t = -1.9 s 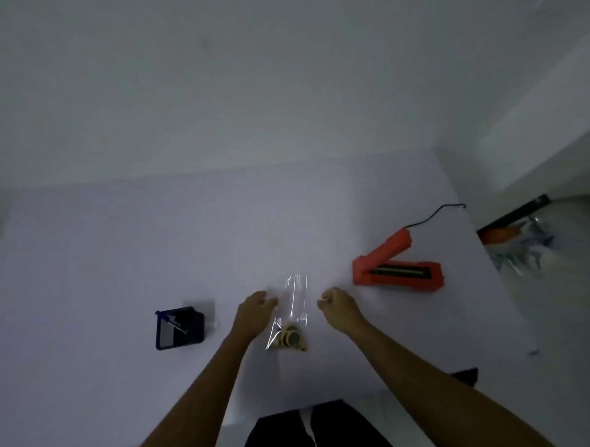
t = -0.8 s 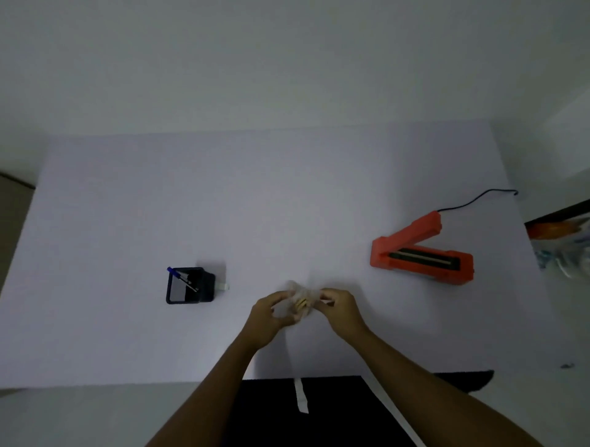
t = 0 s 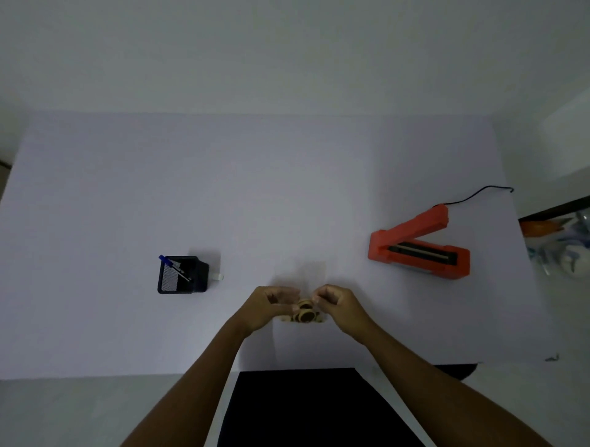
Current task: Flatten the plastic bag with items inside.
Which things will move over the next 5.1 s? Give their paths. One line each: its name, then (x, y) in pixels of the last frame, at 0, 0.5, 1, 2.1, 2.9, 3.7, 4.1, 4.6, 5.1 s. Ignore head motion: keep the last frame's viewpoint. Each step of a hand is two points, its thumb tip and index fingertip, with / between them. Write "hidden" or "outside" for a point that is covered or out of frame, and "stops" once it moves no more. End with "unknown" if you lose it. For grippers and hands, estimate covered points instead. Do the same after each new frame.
clear plastic bag with gold items: (304, 305) (304, 302) (303, 294) (300, 294) stops
left hand: (297, 309)/(299, 293) (291, 294)/(290, 298) (290, 281)/(288, 290) (296, 287)/(293, 283) (287, 288)/(288, 288) (283, 290)/(272, 295) (283, 293)/(273, 298) (278, 290)/(270, 295) (268, 295)/(276, 296)
right hand: (315, 299)/(313, 302) (316, 292)/(314, 297) (312, 294)/(309, 287) (305, 285)/(303, 292) (313, 295)/(314, 297) (312, 295)/(316, 305) (312, 298)/(318, 308) (311, 298)/(320, 309) (312, 297)/(323, 311)

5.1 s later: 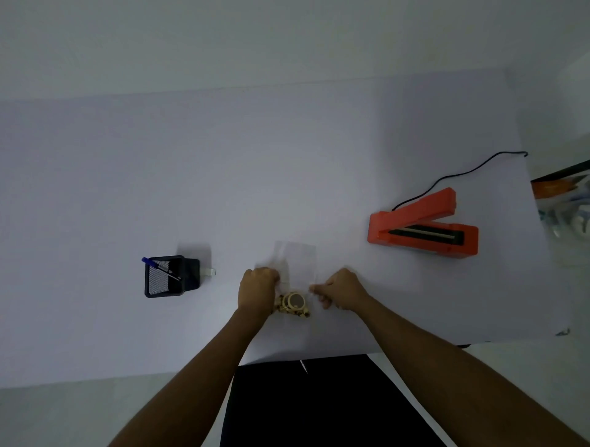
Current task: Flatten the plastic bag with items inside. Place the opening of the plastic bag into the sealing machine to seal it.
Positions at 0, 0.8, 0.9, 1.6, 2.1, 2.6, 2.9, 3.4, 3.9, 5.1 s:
clear plastic bag with gold items: (294, 286) (299, 276) (299, 275) (300, 275) (296, 277) (295, 277) (295, 273) (297, 272) (297, 272) (309, 297)
left hand: (264, 288)/(273, 288) (317, 309)/(311, 284) (322, 309)/(314, 282) (333, 327)/(317, 286) (335, 330)/(315, 283) (334, 330)/(313, 284) (332, 328)/(315, 284) (329, 332)/(315, 285) (333, 334)/(315, 286) (299, 281)/(302, 284)
right hand: (310, 287)/(323, 301) (328, 265)/(322, 286) (329, 255)/(317, 273) (327, 217)/(312, 231) (292, 237)/(278, 258) (283, 239)/(271, 258) (286, 227)/(276, 249) (323, 227)/(319, 232) (310, 266)/(309, 258) (334, 285)/(330, 290)

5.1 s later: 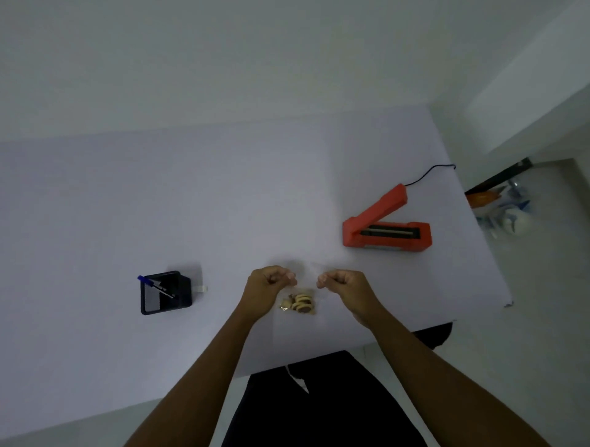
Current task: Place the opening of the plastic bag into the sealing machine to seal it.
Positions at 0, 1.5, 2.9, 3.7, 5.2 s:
clear plastic bag with gold items: (301, 292) (397, 262) stops
orange heat sealer: (386, 230) (386, 230) (386, 230) (378, 230) (373, 237)
left hand: (291, 278)/(293, 281) (384, 241)/(386, 245) (382, 243)/(383, 248) stops
right hand: (322, 279)/(318, 285) (411, 246)/(406, 251) (448, 178)/(439, 168) (434, 187)/(415, 169) (440, 214)/(440, 214)

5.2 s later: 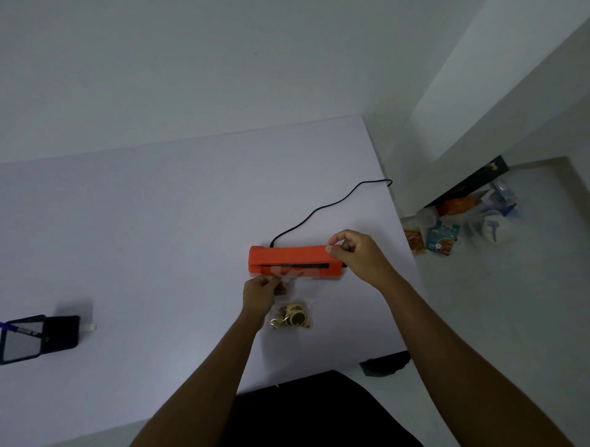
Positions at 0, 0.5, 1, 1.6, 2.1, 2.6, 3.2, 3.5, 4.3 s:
clear plastic bag with gold items: (293, 301) (294, 301) (293, 301) (293, 301) (293, 301) (293, 301) (292, 301) (291, 301) (294, 288)
orange heat sealer: (296, 262) (296, 262) (296, 263) (296, 262) (296, 263) (295, 262) (273, 265) (270, 266) (294, 261)
left hand: (276, 278)/(282, 284) (277, 275)/(282, 282) (277, 276)/(281, 282) (278, 276)/(281, 283) (277, 277)/(280, 282) (275, 277)/(282, 284) (276, 276)/(281, 283) (275, 277)/(282, 282) (277, 262)/(280, 260)
right hand: (328, 247)/(329, 246) (332, 253)/(334, 251) (332, 255)/(336, 254) (332, 256)/(338, 257) (332, 256)/(338, 257) (335, 253)/(334, 258) (255, 240)/(232, 227) (240, 240)/(221, 221) (331, 274)/(333, 252)

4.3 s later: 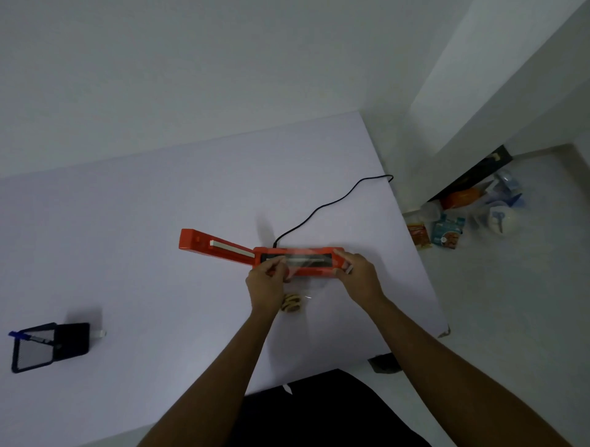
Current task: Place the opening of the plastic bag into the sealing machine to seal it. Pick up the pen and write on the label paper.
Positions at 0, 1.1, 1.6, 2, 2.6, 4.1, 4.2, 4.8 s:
clear plastic bag with gold items: (299, 287) (180, 340) (132, 338) (150, 328) (129, 328) stops
blue pen: (32, 338) (32, 338) (32, 338) (32, 338) (32, 338) (41, 330) (41, 321) (14, 346)
black mesh pen holder: (51, 345) (51, 345) (51, 345) (51, 345) (51, 345) outside stops
small blue pen cap: hidden hidden hidden hidden hidden (33, 297) (11, 319) outside
left hand: (281, 262)/(284, 260) (167, 333)/(174, 335) (120, 316)/(126, 321) (132, 319)/(131, 315) (122, 321)/(120, 314) outside outside outside
right hand: (336, 271)/(336, 249) (216, 313)/(216, 311) (179, 298)/(183, 289) (182, 329)/(187, 320) (180, 317)/(187, 307) (33, 320)/(24, 306) (21, 331)/(5, 320) outside

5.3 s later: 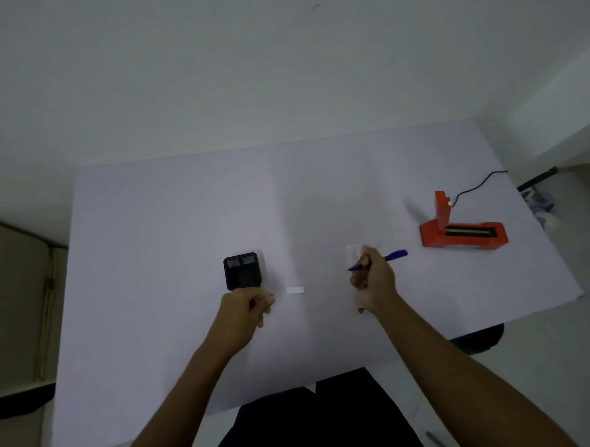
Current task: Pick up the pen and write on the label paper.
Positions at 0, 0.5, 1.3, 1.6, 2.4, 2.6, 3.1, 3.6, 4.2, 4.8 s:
blue pen: (378, 260) (329, 291) (348, 284) (332, 282) (329, 280) (321, 283) (311, 289) (301, 288) (296, 276) (298, 269)
small blue pen cap: (270, 306) (246, 316) stops
small white label paper: (295, 290) (295, 290) (295, 290) (295, 290) (305, 290) (306, 288) hidden hidden (285, 282) hidden
left hand: (269, 295)/(271, 306) (246, 318)/(246, 324) (299, 299)/(297, 290) (301, 298)/(299, 295) (300, 287)/(301, 295) (302, 283)/(307, 287) (301, 282)/(303, 291) (291, 283)/(294, 294) (277, 279)/(279, 288) (281, 283)/(285, 288)
right hand: (362, 251)/(366, 265) (312, 282)/(312, 300) (332, 274)/(330, 292) (317, 277)/(315, 288) (316, 276)/(314, 281) (310, 284)/(311, 274) (309, 288)/(300, 282) (304, 279)/(293, 280) (295, 276)/(297, 277) (282, 261)/(280, 275)

